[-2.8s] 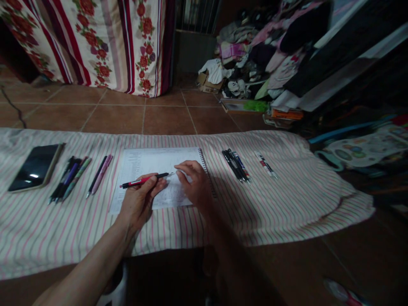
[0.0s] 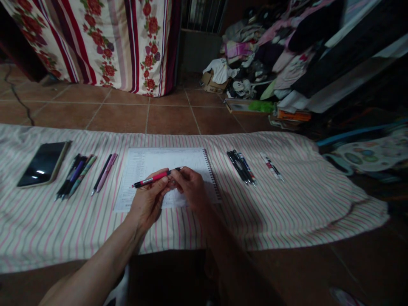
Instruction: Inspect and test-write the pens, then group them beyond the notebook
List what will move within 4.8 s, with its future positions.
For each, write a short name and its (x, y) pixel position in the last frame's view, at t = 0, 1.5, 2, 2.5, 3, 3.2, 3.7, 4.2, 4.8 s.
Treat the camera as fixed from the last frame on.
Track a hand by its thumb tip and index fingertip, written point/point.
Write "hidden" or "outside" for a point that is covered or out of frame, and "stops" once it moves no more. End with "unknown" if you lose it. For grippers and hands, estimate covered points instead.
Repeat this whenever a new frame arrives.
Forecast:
red pen barrel: (152, 179) (167, 185) stops
left hand: (168, 180)/(166, 168) (170, 187)/(172, 190) (170, 187)/(172, 193) stops
right hand: (172, 171)/(175, 180) (173, 173)/(173, 177) (175, 174)/(172, 169) (174, 175)/(171, 173) (174, 176)/(171, 171) (173, 176)/(175, 176) (173, 177)/(175, 166) stops

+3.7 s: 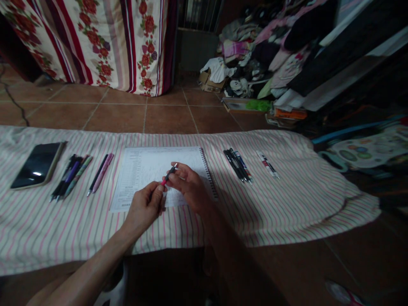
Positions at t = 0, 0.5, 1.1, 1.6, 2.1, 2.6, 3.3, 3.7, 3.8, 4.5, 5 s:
red pen barrel: (162, 184) (163, 185) (163, 186) (164, 186) (164, 186) (163, 186) (161, 190) (159, 191) (157, 191) (152, 190) (152, 190)
left hand: (165, 186)/(167, 193) (165, 187)/(167, 193) (166, 187)/(168, 193) (167, 187)/(168, 193) (166, 187)/(169, 193) (167, 188)/(168, 183) (168, 187)/(169, 183) (170, 186)/(169, 186) (169, 186)/(166, 186) (165, 186)/(163, 189) (163, 187)/(163, 192)
right hand: (169, 176)/(172, 165) (169, 176)/(173, 163) (170, 175)/(174, 164) (171, 175)/(177, 162) (175, 173)/(177, 161) (175, 171)/(175, 163) (174, 172)/(174, 166) (172, 173)/(173, 167) (171, 174)/(171, 167) (172, 173)/(173, 164) (178, 168)/(179, 161)

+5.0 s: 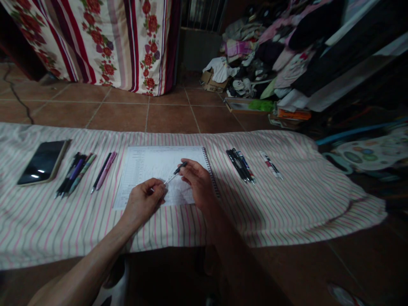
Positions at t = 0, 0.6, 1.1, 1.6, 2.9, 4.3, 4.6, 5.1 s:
black pen grip section: (180, 167) (187, 165) (197, 163) (198, 167) (194, 172) stops
right hand: (181, 167)/(182, 161) (188, 163)/(189, 158) (198, 163)/(201, 159) (199, 167)/(202, 163) (200, 175)/(196, 172) (195, 176)/(195, 169) (196, 172)/(196, 167) (186, 174)/(182, 168)

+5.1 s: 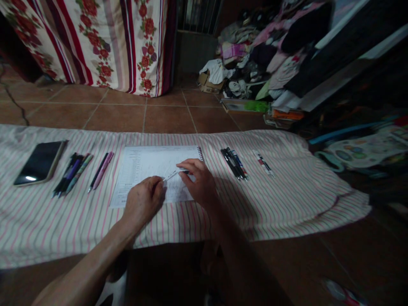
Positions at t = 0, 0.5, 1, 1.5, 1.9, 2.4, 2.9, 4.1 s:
right hand: (181, 172)/(177, 166) (172, 176)/(168, 171) (173, 176)/(169, 174) (173, 176)/(169, 176) (173, 176)/(169, 177) (179, 173)/(175, 163) (192, 172)/(190, 170) (167, 173)/(167, 178)

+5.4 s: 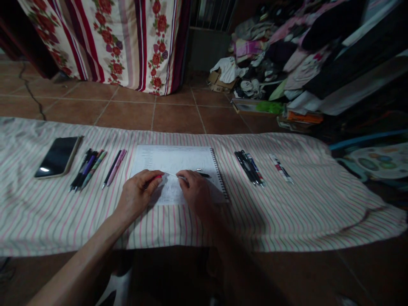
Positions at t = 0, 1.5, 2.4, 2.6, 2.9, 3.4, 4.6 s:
red pen barrel: (154, 179) (161, 181) (157, 181) (156, 181) (153, 181) (151, 176) (165, 178)
left hand: (160, 179)/(163, 176) (162, 183)/(163, 180) (158, 182)/(160, 179) (157, 182)/(159, 179) (156, 180)/(156, 179) (152, 177)/(156, 175) (169, 179)/(173, 178)
right hand: (181, 178)/(175, 177) (203, 177)/(201, 174) (178, 178)/(175, 176) (169, 180)/(168, 177) (165, 180)/(163, 178) (172, 175)/(167, 174) (186, 175)/(184, 166)

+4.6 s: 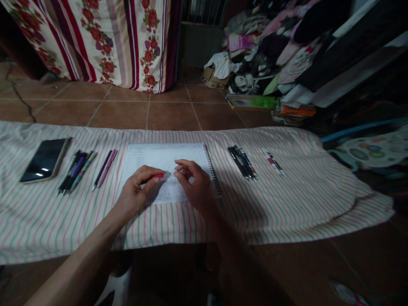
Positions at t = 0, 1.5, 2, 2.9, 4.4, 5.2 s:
red pen barrel: (156, 177) (147, 181) (136, 179) (135, 178) (145, 177) (147, 179)
thin white ink refill: (161, 171) (161, 171) (162, 172) (164, 167) (185, 164) (177, 170)
left hand: (160, 178)/(164, 176) (158, 182)/(159, 183) (145, 177)/(145, 180) (145, 176)/(145, 180) (156, 176)/(157, 177) (158, 178)/(159, 179)
right hand: (177, 172)/(174, 163) (163, 179)/(158, 167) (174, 170)/(172, 170) (170, 175)/(161, 170) (196, 159)/(191, 159) (190, 161)/(185, 163)

